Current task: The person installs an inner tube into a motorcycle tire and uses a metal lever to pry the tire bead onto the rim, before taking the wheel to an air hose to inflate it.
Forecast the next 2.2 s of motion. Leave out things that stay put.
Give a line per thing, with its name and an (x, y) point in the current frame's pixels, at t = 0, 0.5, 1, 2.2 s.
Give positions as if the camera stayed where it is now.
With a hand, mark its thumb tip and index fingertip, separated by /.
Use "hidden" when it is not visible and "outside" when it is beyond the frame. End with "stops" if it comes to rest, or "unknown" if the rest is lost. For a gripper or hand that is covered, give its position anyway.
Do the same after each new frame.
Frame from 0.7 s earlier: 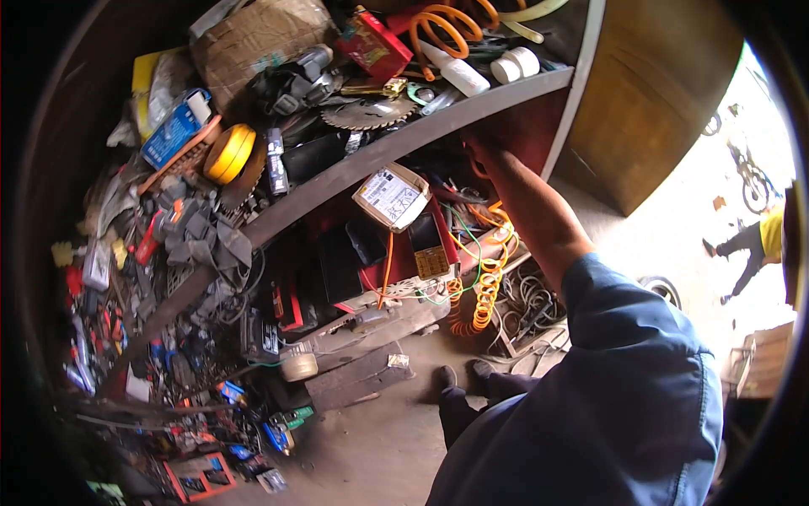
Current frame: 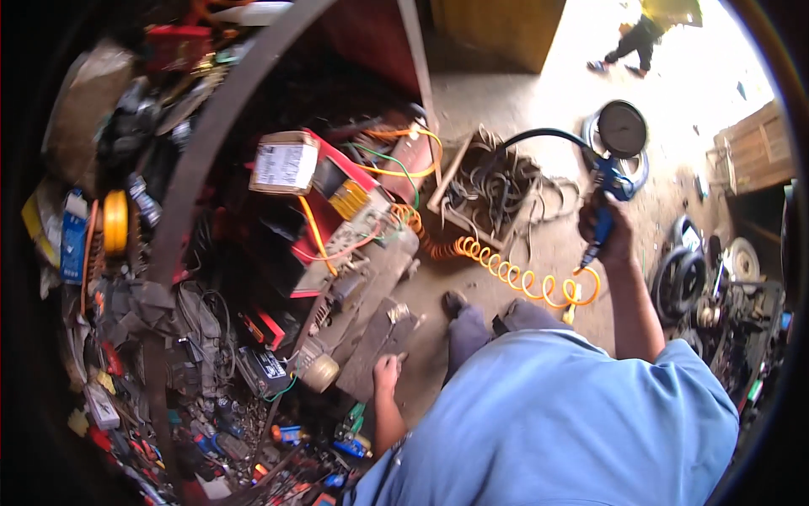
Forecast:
blue tire inflator with gauge and coiled orange hose: (612, 177) (639, 317) (629, 314) (659, 190)
left hand: (394, 356)/(398, 361) (403, 242)/(398, 242) (360, 232)/(358, 230) (653, 189)/(655, 182)
right hand: (607, 197)/(594, 204) (636, 311)/(627, 318) (629, 310)/(621, 316) (658, 193)/(664, 185)

